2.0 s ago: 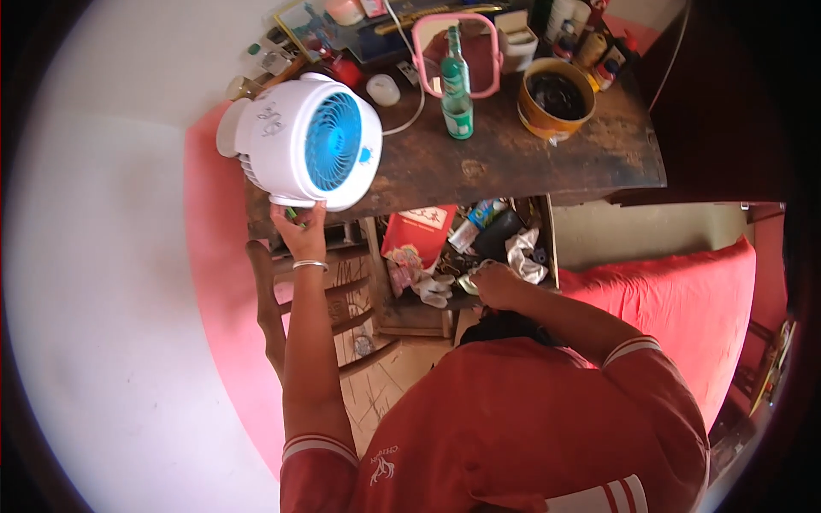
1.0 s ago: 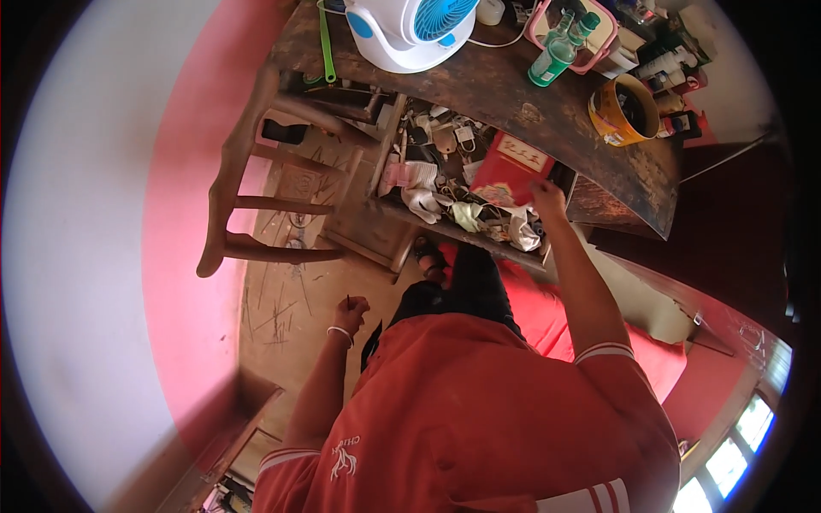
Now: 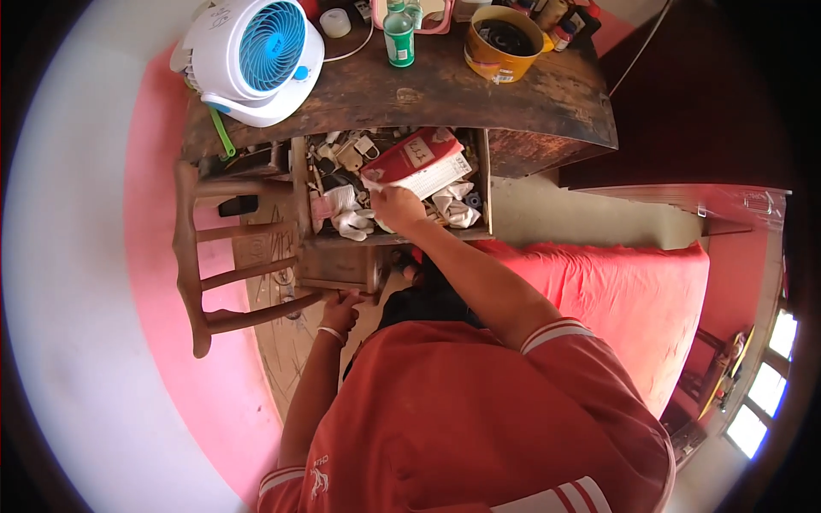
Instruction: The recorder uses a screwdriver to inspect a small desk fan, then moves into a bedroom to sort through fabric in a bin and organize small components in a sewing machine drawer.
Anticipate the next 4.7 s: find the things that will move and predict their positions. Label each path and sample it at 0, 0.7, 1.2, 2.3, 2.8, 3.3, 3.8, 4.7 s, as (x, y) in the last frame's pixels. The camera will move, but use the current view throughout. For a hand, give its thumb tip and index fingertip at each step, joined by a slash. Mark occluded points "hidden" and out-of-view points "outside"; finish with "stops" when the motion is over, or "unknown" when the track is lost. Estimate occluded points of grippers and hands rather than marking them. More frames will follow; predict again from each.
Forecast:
red notebook: (413, 159) (413, 237) stops
wooden desk drawer: (391, 186) (391, 186) (391, 186) (379, 180) (375, 179) (379, 207) (381, 209) (390, 210)
white work gloves: (349, 215) (349, 215) (343, 209) (366, 192) (351, 249) stops
left hand: (357, 291)/(357, 294) (357, 235)/(369, 240) (376, 274)/(380, 274) (382, 221)/(379, 232) (386, 227)/(377, 234) (385, 267)/(387, 271) (382, 284)/(382, 289) (377, 290)/(380, 292)
right hand: (369, 204)/(380, 202) (420, 209)/(402, 196) (386, 210)/(352, 220) (412, 206)/(387, 197) (378, 188)/(362, 169) (376, 202)/(361, 181) (387, 221)/(375, 189) (416, 214)/(406, 187)

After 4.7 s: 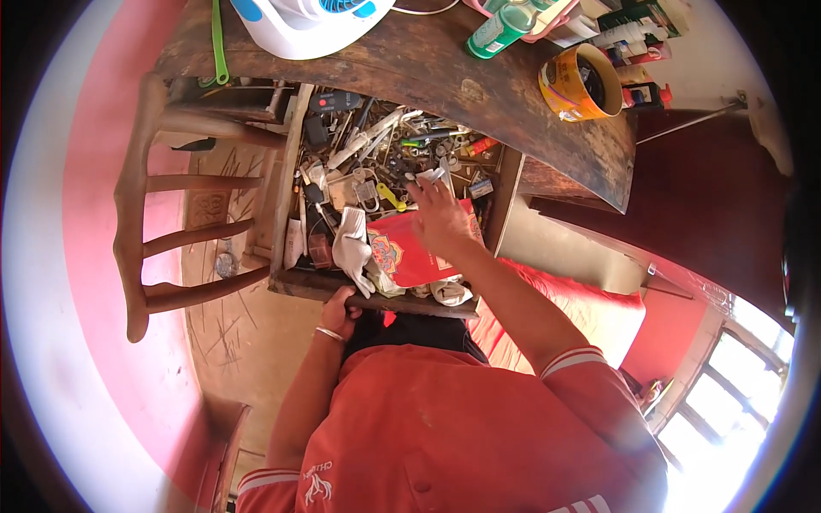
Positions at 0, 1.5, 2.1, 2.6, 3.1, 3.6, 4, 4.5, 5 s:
wooden desk drawer: (390, 205) (381, 205) (377, 209) (374, 210) (369, 210) (370, 207) (373, 209) (371, 205) (385, 167)
long white tube: (364, 139) (366, 139) (367, 162) (355, 165) (355, 190) (357, 186) (362, 180) stops
black device with red button: (336, 101) (336, 101) (336, 101) (336, 101) (336, 101) (336, 101) (326, 106) (333, 121) hidden
left hand: (350, 287)/(353, 291) (359, 287)/(357, 293) (362, 285)/(363, 291) (362, 284)/(362, 288) (365, 282)/(365, 288) (365, 284)/(366, 290) (364, 285)/(364, 291) (366, 282)/(367, 289) (372, 218)/(364, 224)
right hand: (418, 217)/(415, 184) (386, 173)/(390, 132) (387, 200)/(381, 163) (376, 140)/(369, 108) (373, 183)/(360, 155) (384, 201)/(371, 168) (356, 121)/(343, 91) (387, 226)/(372, 209) (409, 269)/(400, 264)

